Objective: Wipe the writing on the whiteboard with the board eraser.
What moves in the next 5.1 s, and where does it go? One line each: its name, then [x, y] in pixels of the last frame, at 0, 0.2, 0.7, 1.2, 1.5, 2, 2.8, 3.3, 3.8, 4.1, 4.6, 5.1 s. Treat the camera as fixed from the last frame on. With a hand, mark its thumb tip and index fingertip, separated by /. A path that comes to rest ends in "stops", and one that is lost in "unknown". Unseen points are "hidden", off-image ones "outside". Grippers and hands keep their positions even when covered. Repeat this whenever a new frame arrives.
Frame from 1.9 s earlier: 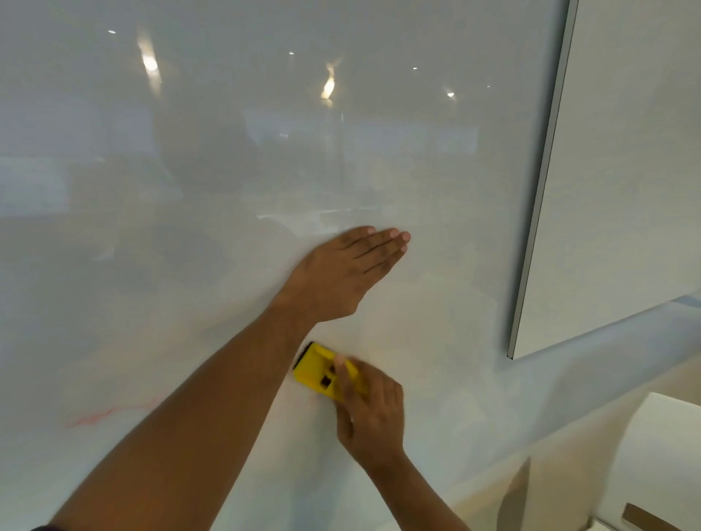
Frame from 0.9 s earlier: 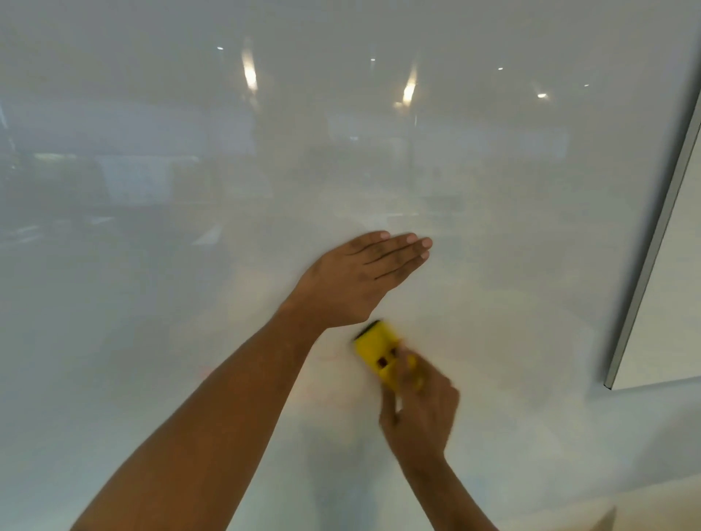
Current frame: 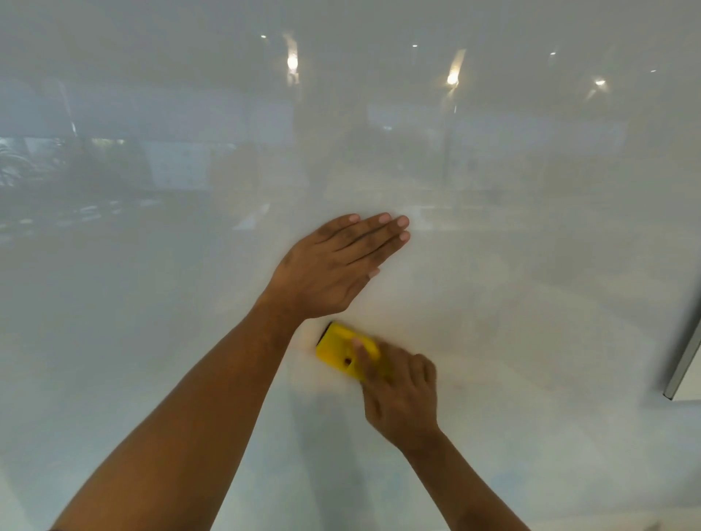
yellow board eraser: [353, 353] [325, 386] [290, 358] [283, 376] [300, 401] [361, 418] [385, 414] [452, 382] [510, 380] [474, 393] [514, 396] [584, 415]
left hand: [372, 258]/[398, 223] [353, 255]/[369, 211] [300, 258]/[314, 213] [284, 266]/[299, 224] [283, 290]/[284, 245] [282, 325]/[270, 285] [331, 345]/[359, 310] [384, 329]/[409, 292] [419, 320]/[448, 285] [430, 324]/[470, 295] [471, 332]/[506, 301] [509, 333]/[540, 302]
right hand: [370, 371]/[362, 333] [345, 395]/[315, 368] [307, 377]/[271, 355] [293, 387]/[265, 364] [311, 411]/[282, 390] [389, 419]/[353, 400] [408, 418]/[382, 392] [445, 411]/[450, 377] [491, 394]/[518, 369] [492, 403]/[515, 379] [499, 405]/[528, 395] [556, 407]/[596, 411]

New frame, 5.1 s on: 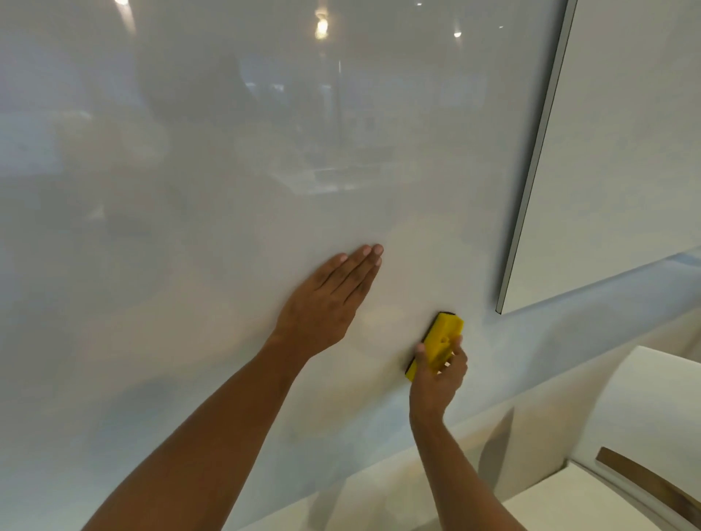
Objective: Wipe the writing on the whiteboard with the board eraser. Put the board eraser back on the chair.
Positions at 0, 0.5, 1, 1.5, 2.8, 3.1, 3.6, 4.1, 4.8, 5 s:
yellow board eraser: [436, 345] [443, 324] [423, 326] [425, 334] [117, 417] [84, 465] [150, 478] [348, 464] [578, 522] outside
left hand: [352, 288]/[375, 251] [392, 288]/[415, 250] [393, 286]/[420, 251] [365, 287]/[398, 259] outside outside [135, 500]/[121, 456] [333, 474]/[326, 431] [547, 526]/[546, 500] outside/[586, 530]
right hand: [413, 345]/[446, 338] [428, 333]/[458, 317] [417, 334]/[444, 319] [410, 338]/[442, 332] [140, 429]/[123, 393] [118, 479]/[56, 462] [170, 481]/[156, 451] [340, 489]/[344, 442] outside/[603, 522] outside

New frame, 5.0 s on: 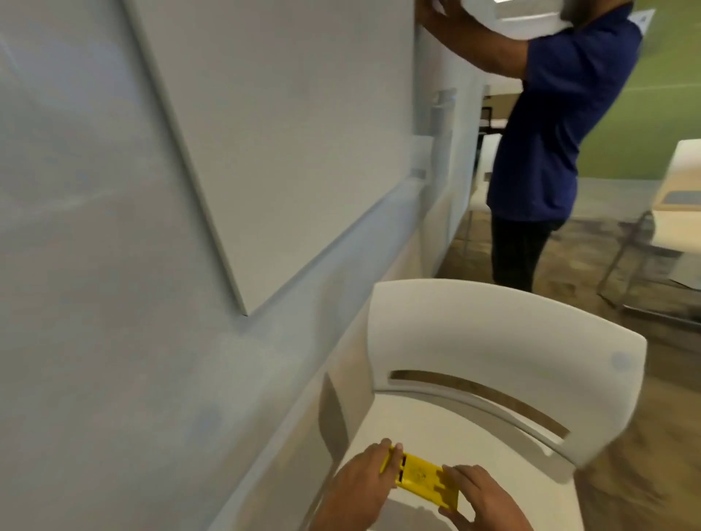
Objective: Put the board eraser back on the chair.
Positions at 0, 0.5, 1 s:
yellow board eraser: [421, 477] [466, 487] [466, 490]
left hand: [387, 513]/[389, 467] [434, 496]/[447, 455] [413, 461]/[422, 470]
right hand: [437, 527]/[439, 492] outside/[489, 524] [488, 501]/[488, 501]

